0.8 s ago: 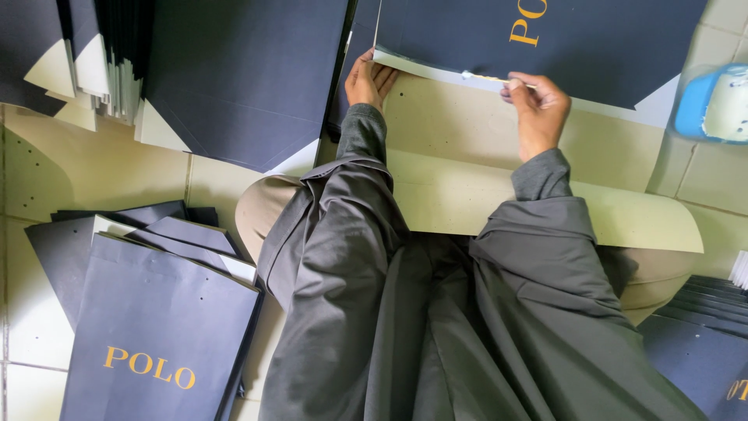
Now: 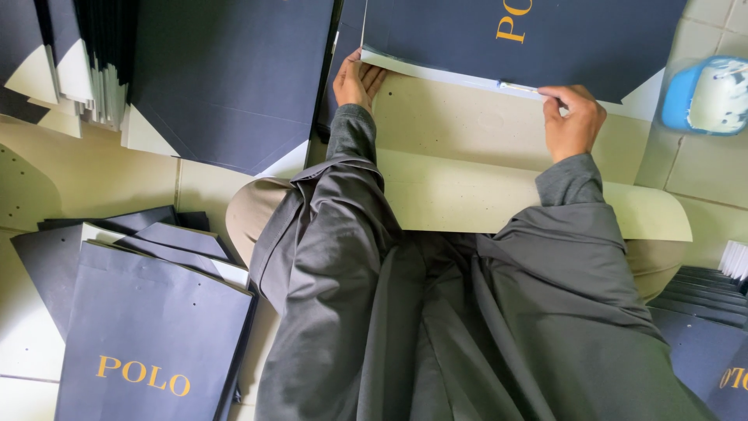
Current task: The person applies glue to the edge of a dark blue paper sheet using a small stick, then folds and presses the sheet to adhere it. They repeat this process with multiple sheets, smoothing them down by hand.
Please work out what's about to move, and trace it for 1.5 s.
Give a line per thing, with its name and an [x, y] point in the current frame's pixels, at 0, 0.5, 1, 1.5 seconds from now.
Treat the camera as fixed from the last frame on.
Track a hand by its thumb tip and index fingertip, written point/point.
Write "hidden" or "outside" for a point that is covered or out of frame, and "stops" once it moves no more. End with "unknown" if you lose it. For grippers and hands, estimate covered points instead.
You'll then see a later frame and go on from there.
small glue stick applicator: [526, 88] [468, 77] [508, 81] [473, 72]
right hand: [551, 99]/[537, 92] [496, 80]/[481, 77] [531, 84]/[517, 80] [498, 79]/[485, 73]

